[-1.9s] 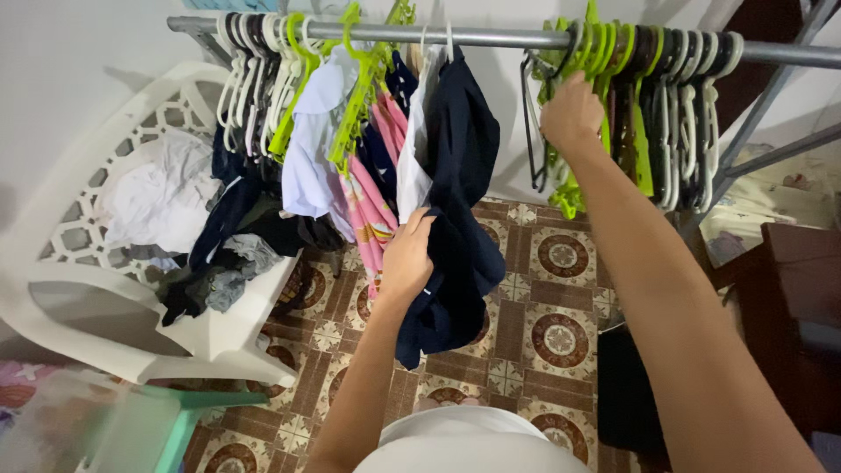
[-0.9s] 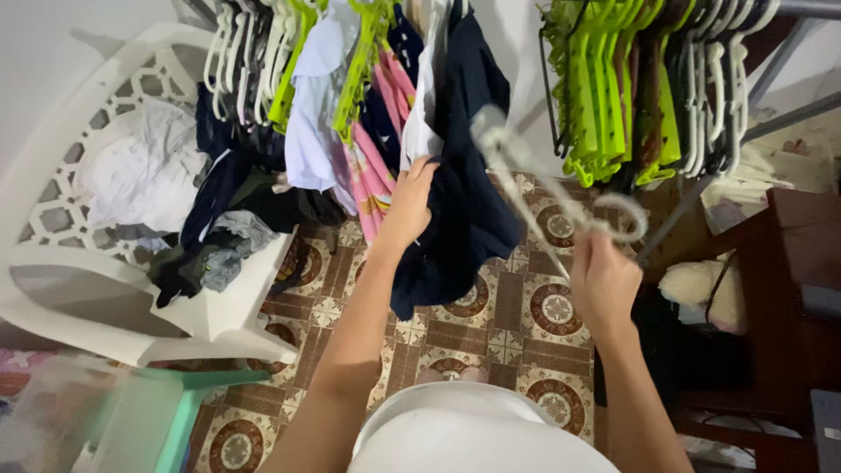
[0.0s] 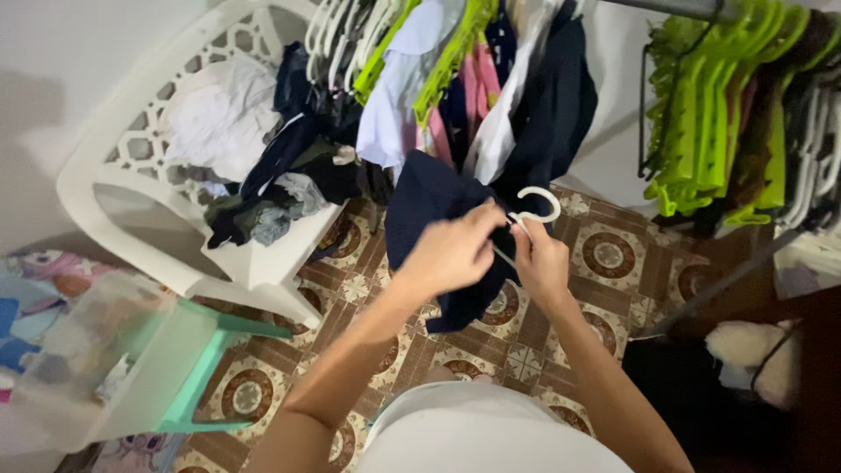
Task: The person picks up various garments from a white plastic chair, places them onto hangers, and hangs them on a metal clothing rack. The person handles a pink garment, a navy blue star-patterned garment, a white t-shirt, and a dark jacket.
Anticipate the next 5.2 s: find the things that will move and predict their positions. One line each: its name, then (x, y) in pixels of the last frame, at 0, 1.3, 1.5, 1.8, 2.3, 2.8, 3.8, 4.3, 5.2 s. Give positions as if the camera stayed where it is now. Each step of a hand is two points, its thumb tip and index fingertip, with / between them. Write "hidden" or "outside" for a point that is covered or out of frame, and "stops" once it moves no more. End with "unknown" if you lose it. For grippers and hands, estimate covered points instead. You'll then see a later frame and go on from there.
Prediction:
navy collared shirt: (440, 223) (399, 234) (410, 213) (380, 215) (428, 225) (529, 255) (625, 261) (591, 163) (592, 123)
white plastic hanger: (515, 226) (381, 188) (366, 181) (372, 149) (421, 176) (548, 199) (667, 156) (674, 23) outside
left hand: (482, 250)/(494, 219) (297, 200)/(293, 190) (297, 197)/(292, 186) (309, 174)/(303, 168) (361, 170)/(358, 159) (445, 124)/(455, 141) (519, 108)/(526, 98) (530, 120)/(537, 109) (552, 127)/(556, 90)
right hand: (515, 227)/(520, 221) (505, 168)/(512, 162) (515, 138)/(525, 137) (455, 258)/(459, 250) (495, 201)/(517, 201) (623, 250)/(641, 245) (675, 260)/(690, 255) (634, 135)/(645, 135) (580, 97)/(625, 62)

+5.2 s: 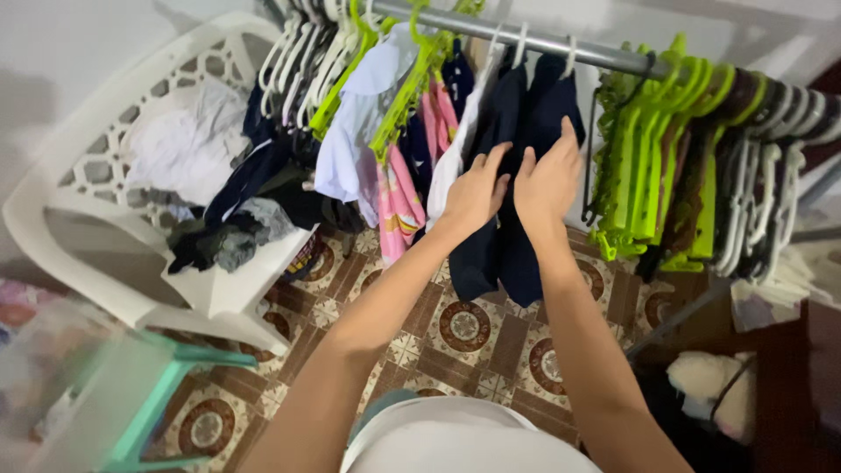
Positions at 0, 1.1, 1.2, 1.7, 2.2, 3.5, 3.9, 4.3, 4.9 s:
navy track pants with white stripes: (247, 177) (247, 177) (247, 177) (255, 225) (262, 236) (182, 230) (157, 179) (110, 203) (108, 278)
left hand: (505, 180)/(506, 145) (127, 268)/(139, 265) (129, 273)/(140, 271) (162, 273)/(170, 270) (177, 276)/(183, 273) outside/(15, 278) (120, 280)/(130, 283) outside (15, 220)/(38, 217)
right hand: (529, 152)/(568, 122) (190, 213)/(191, 215) (192, 209)/(192, 212) (246, 196)/(263, 184) (251, 199)/(260, 200) (223, 195)/(230, 188) (152, 129)/(140, 132) (45, 140)/(46, 110) (57, 217)/(70, 220)

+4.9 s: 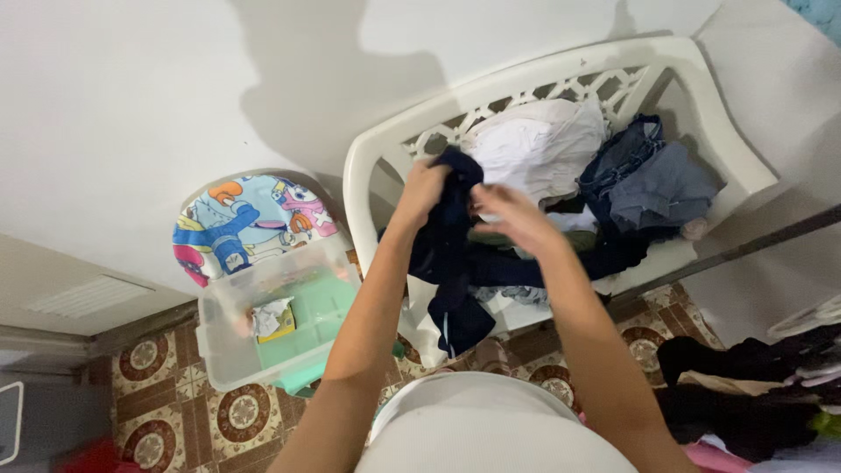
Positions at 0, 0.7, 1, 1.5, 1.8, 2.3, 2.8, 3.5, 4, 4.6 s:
navy track pants with white stripes: (449, 243) (471, 240) (494, 243) (501, 246) (494, 256) (502, 263) (513, 235) (481, 246) (479, 241) (483, 251)
left hand: (450, 168)/(458, 167) (459, 186)/(470, 180) (461, 230)/(462, 207) (486, 203)/(488, 199) (504, 206)/(503, 192) (523, 237)/(520, 204) (485, 204)/(491, 195) (485, 205)/(489, 194) (455, 197)/(454, 187) (505, 191)/(490, 188)
right hand: (483, 191)/(479, 188) (518, 193)/(536, 182) (534, 191)/(534, 172) (569, 201)/(579, 186) (532, 205)/(549, 196) (508, 213)/(505, 204) (518, 207)/(500, 205) (498, 227)/(512, 210) (490, 225)/(515, 192) (513, 199)/(503, 215)

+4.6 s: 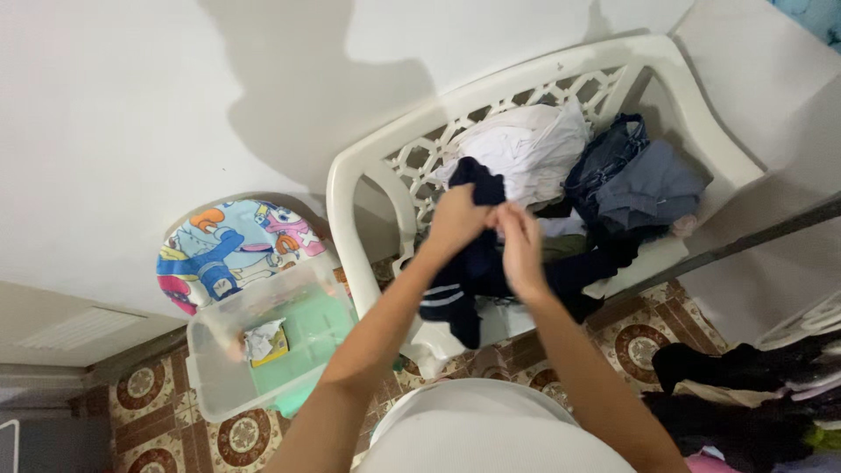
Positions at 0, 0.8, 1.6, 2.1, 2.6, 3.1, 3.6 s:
navy track pants with white stripes: (473, 263) (543, 261) (541, 233) (560, 248) (532, 245) (499, 245) (540, 246)
left hand: (493, 201)/(478, 198) (587, 310)/(599, 268) (538, 184)/(512, 189) (604, 310)/(613, 323) (535, 198)/(518, 181) (369, 166)/(358, 181) (372, 195)/(352, 197)
right hand: (502, 209)/(493, 225) (527, 198)/(514, 193) (533, 176)/(520, 171) (536, 178)/(525, 175) (546, 197)/(544, 194) (600, 214)/(602, 209) (726, 177)/(716, 172)

